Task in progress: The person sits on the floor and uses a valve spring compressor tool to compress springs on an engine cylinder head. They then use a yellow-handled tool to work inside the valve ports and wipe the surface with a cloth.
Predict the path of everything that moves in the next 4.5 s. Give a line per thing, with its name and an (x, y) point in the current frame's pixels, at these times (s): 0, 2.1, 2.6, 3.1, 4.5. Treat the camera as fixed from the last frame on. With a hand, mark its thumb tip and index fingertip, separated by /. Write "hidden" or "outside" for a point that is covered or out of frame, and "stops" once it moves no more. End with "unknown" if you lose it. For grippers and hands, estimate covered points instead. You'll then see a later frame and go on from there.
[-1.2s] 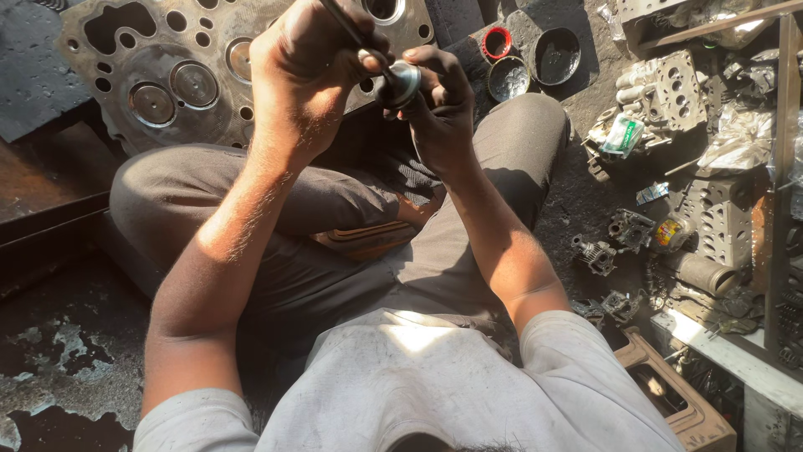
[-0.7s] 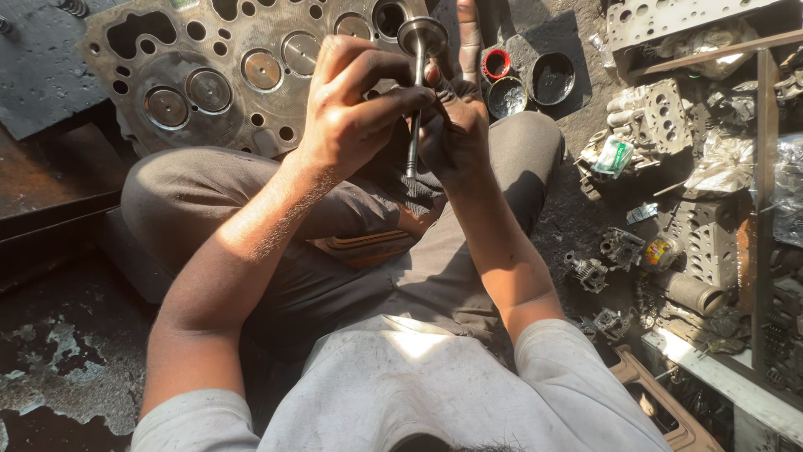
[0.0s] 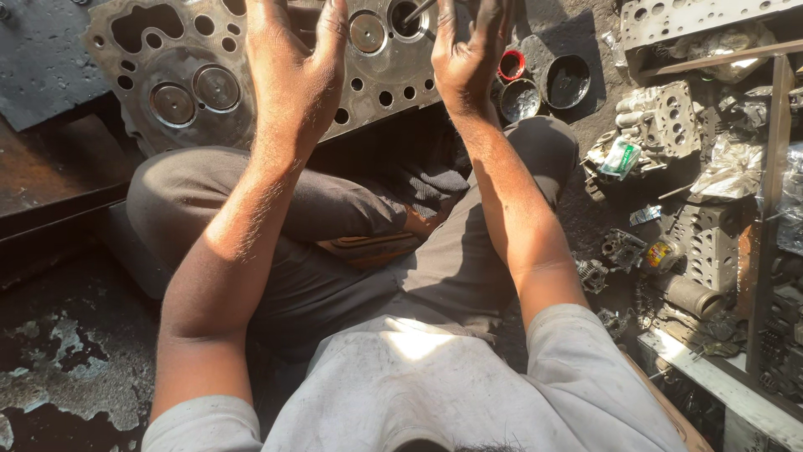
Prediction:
steel engine valve: (420, 10) hidden hidden (418, 26) (414, 34)
dark cloth rag: (429, 183) (429, 183) (429, 183) (429, 183) (412, 184)
left hand: (343, 6)/outside (374, 19)/(348, 3) (377, 19)/(352, 4) (380, 19)/(358, 11) (370, 17)/(359, 30)

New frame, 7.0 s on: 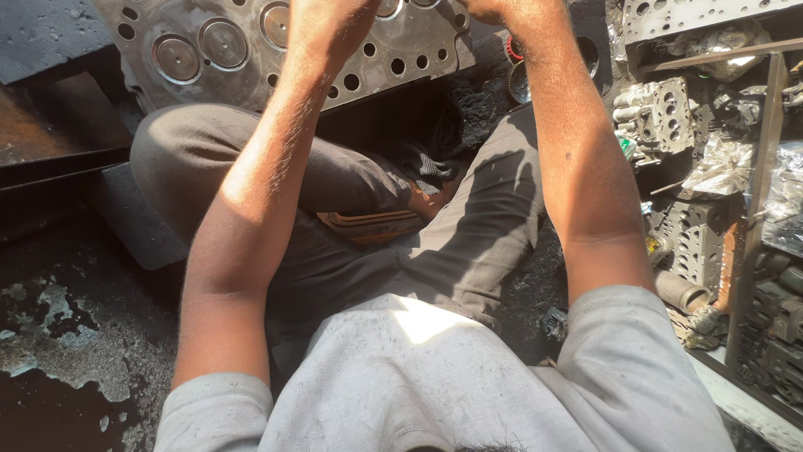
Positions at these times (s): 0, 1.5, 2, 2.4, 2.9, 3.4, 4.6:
steel engine valve: (424, 3) hidden hidden hidden outside hidden (187, 148)
valve lapping stick with yellow tip: hidden hidden outside outside outside (529, 39) (458, 107)

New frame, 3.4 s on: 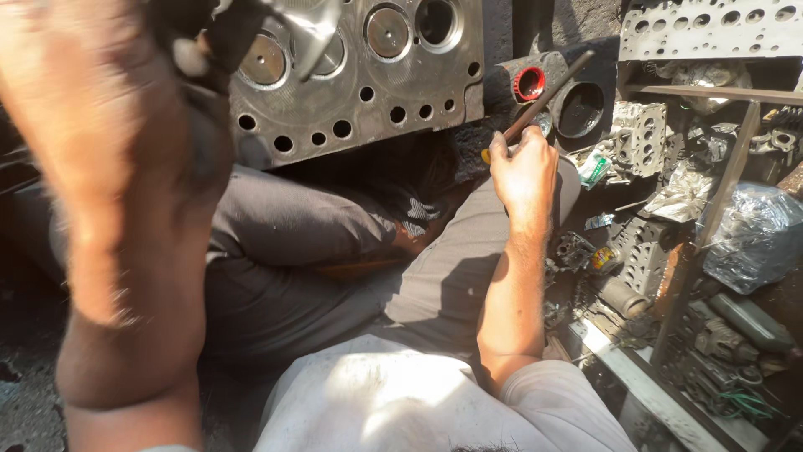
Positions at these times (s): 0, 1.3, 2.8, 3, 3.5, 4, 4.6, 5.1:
steel engine valve: hidden (109, 253) (217, 24) (299, 27) (377, 46) (378, 71) (385, 81) (387, 83)
valve lapping stick with yellow tip: (541, 104) (453, 152) (453, 152) (453, 152) hidden hidden hidden hidden
right hand: (497, 132)/(512, 140) (506, 165)/(531, 140) (503, 158)/(522, 134) (516, 137)/(543, 88) (418, 203)/(489, 137) (416, 182)/(466, 173) (439, 178)/(475, 137) (425, 174)/(469, 170)

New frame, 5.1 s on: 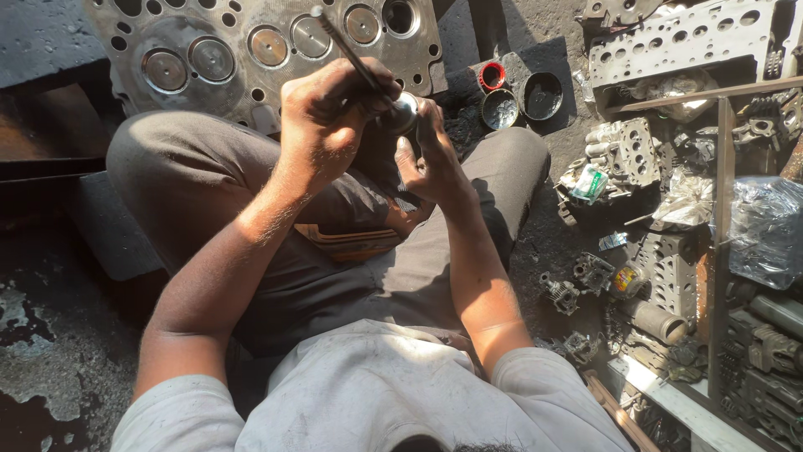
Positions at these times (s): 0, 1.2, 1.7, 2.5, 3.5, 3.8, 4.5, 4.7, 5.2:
left hand: (376, 96)/(387, 78) (383, 98)/(389, 82) (380, 98)/(387, 85) (383, 100)/(384, 80) (380, 90)/(369, 76) (385, 93)/(370, 81) (383, 89)/(364, 81) (386, 89)/(359, 85) (391, 88)/(356, 89)
right hand: (405, 146)/(428, 109) (404, 157)/(424, 110) (404, 154)/(419, 103) (403, 144)/(404, 112) (397, 143)/(419, 101) (398, 137)/(402, 111) (397, 148)/(406, 107) (395, 148)/(417, 103) (396, 145)/(405, 111)

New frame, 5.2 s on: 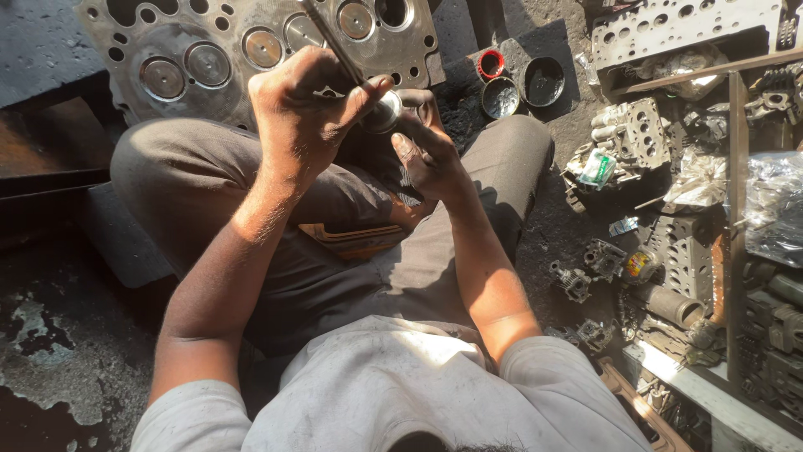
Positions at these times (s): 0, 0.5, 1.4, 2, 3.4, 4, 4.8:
steel engine valve: (351, 68) (345, 67) (328, 53) (307, 48) (313, 54) (318, 54) (328, 61)
left hand: (385, 82)/(350, 85) (377, 69)/(340, 80) (355, 47)/(326, 62) (334, 41)/(306, 61) (336, 48)/(309, 60) (337, 51)/(311, 63) (345, 54)/(322, 54)
right hand: (395, 140)/(401, 104) (396, 137)/(408, 88) (400, 156)/(385, 115) (419, 154)/(418, 91) (433, 165)/(434, 114) (512, 106)/(490, 66) (513, 110)/(491, 68)

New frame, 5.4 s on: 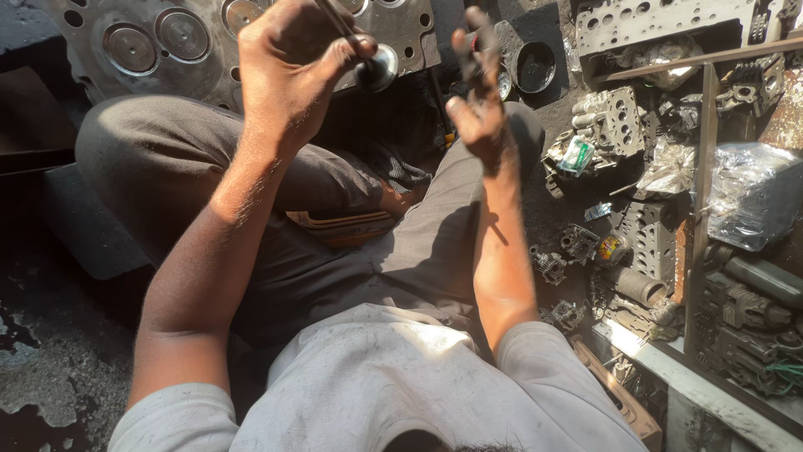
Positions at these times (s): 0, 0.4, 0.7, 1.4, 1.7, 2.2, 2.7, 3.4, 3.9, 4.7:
steel engine valve: (351, 35) (358, 39) (360, 45) (351, 30) (351, 36) (323, 15) (320, 12) (318, 9) (317, 10) (349, 50)
dark cloth rag: (401, 171) (401, 171) (401, 171) (401, 171) (401, 171) (401, 171) (374, 144) (362, 147) (367, 150) (386, 169)
left hand: (361, 39)/(352, 24) (369, 53)/(371, 31) (374, 61)/(376, 40) (367, 58)/(357, 48) (358, 66)/(369, 43) (341, 38)/(341, 12) (342, 39)/(339, 10) (341, 38)/(338, 8) (337, 36)/(334, 8) (373, 64)/(350, 44)
right hand: (448, 102)/(458, 39) (403, 150)/(416, 77) (412, 149)/(415, 74) (411, 145)/(405, 70) (411, 141)/(405, 63) (384, 160)/(396, 141) (379, 154)/(388, 146) (373, 156)/(358, 148) (370, 158)/(374, 157) (372, 136)/(374, 122)

